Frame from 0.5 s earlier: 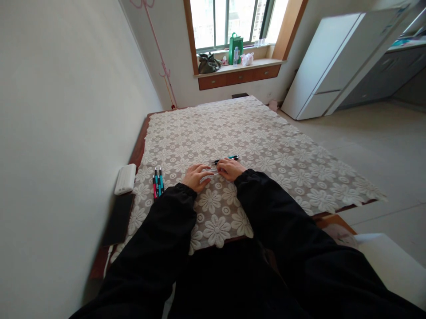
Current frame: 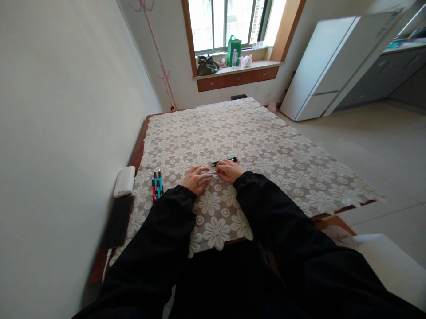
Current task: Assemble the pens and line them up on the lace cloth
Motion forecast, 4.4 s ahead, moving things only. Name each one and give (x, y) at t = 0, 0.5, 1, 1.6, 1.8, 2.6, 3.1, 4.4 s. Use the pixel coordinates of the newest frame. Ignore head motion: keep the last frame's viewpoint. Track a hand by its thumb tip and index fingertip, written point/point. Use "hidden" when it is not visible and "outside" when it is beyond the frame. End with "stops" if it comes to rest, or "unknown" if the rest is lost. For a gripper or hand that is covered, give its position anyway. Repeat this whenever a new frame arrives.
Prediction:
left hand: (209, 181)/(213, 176) (209, 181)/(213, 177) (209, 181)/(213, 177) (211, 181)/(210, 179) (209, 179)/(209, 179) (208, 174)/(207, 174) stops

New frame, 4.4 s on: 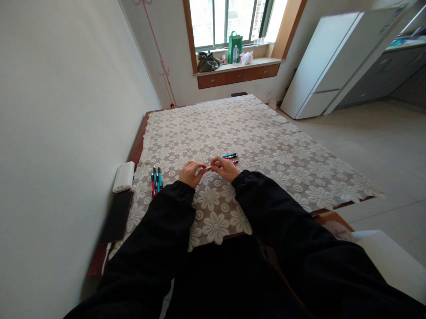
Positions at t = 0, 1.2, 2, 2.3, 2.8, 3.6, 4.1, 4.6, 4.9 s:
red pen barrel: (235, 162) (235, 162) (235, 162) (235, 162) (235, 162) (235, 162) (231, 164) (227, 166) (217, 170)
right hand: (211, 168)/(212, 166) (213, 167)/(213, 168) (213, 168)/(213, 169) (212, 169)/(213, 171) (212, 170)/(212, 170) (211, 174)/(212, 175) (220, 166)/(217, 167) (227, 168)/(225, 168) (217, 171)/(215, 171)

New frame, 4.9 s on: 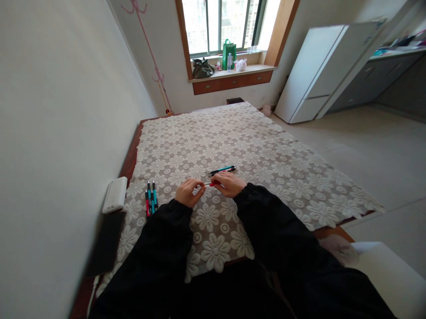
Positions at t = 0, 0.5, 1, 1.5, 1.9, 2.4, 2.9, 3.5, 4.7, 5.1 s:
red pen barrel: (215, 184) (210, 185) (220, 172) (220, 171) (218, 173) (217, 175) (213, 181) (211, 184) (216, 173) (215, 175)
left hand: (204, 187)/(203, 187) (206, 187)/(203, 181) (201, 187)/(202, 182) (200, 185)/(201, 185) (194, 181)/(196, 180) (195, 180)/(197, 179) (200, 183)/(202, 183) (200, 184)/(200, 182) (193, 184)/(194, 178) (194, 181)/(195, 180)
right hand: (215, 186)/(213, 185) (209, 187)/(204, 179) (219, 170)/(221, 163) (219, 169)/(220, 163) (219, 175)/(214, 172) (217, 177)/(213, 177) (211, 182)/(207, 179) (210, 185)/(208, 184) (213, 176)/(212, 174) (214, 177)/(212, 177)

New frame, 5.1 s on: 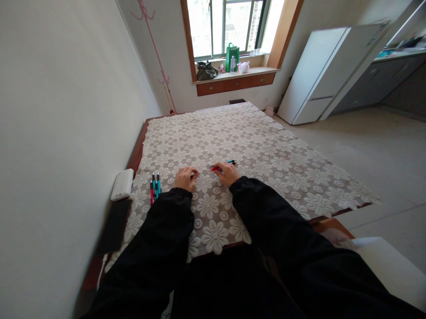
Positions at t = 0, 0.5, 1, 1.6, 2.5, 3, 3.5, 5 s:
red pen barrel: (216, 168) (215, 169) (215, 170) (215, 171) (213, 175) (213, 175) (212, 176) (216, 170)
left hand: (196, 174)/(197, 173) (196, 172)/(197, 171) (196, 173)/(198, 172) (196, 173)/(198, 172) (200, 176)/(201, 173) (202, 177)/(202, 173) (202, 178)/(202, 175) (196, 173)/(195, 164)

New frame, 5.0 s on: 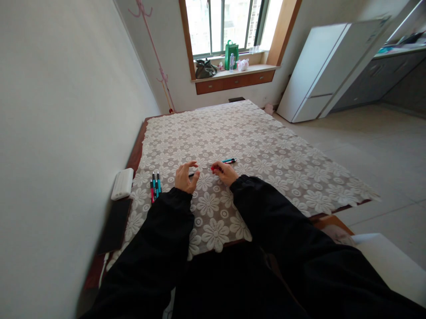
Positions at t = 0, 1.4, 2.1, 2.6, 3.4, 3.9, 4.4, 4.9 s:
black pen grip with tip: (192, 175) (200, 174) (202, 176) stops
left hand: (196, 172)/(195, 163) (202, 176)/(204, 173) (204, 177)/(204, 174) (204, 176)/(204, 174) (201, 174)/(200, 173) (202, 175)/(200, 171) (199, 171)/(198, 173) (200, 172)/(199, 175)

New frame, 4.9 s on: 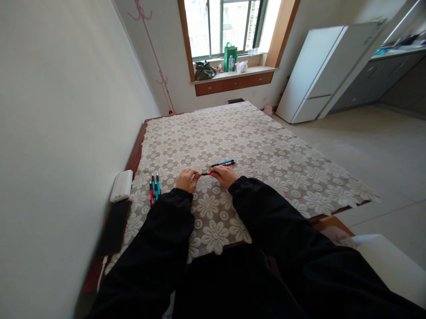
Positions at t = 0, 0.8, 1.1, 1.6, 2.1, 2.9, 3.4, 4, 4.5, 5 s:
red pen barrel: (213, 174) (212, 169) (210, 168) (207, 169) (210, 169) (221, 169) (219, 170) (219, 170) (219, 170) hidden
black pen grip with tip: (204, 175) (203, 170) (200, 169) (198, 170) (202, 171) (215, 169) (216, 169) (216, 169) hidden hidden
teal pen with black grip: (154, 185) (154, 185) (154, 185) (154, 185) (154, 185) (154, 185) hidden hidden (196, 173) (208, 173)
left hand: (200, 173)/(199, 176) (198, 172)/(198, 174) (193, 169)/(196, 174) (191, 169)/(193, 178) (195, 171)/(196, 176) (196, 174)/(196, 175) (166, 173)/(161, 172) (164, 176)/(158, 178) (190, 166)/(187, 163) (200, 176)/(196, 174)
right hand: (211, 174)/(210, 174) (211, 170)/(211, 170) (212, 169)/(213, 165) (214, 167)/(215, 165) (216, 167)/(217, 167) (230, 166)/(229, 165) (231, 166)/(229, 164) (230, 160)/(229, 160) (214, 171)/(215, 171) (215, 171)/(216, 175)

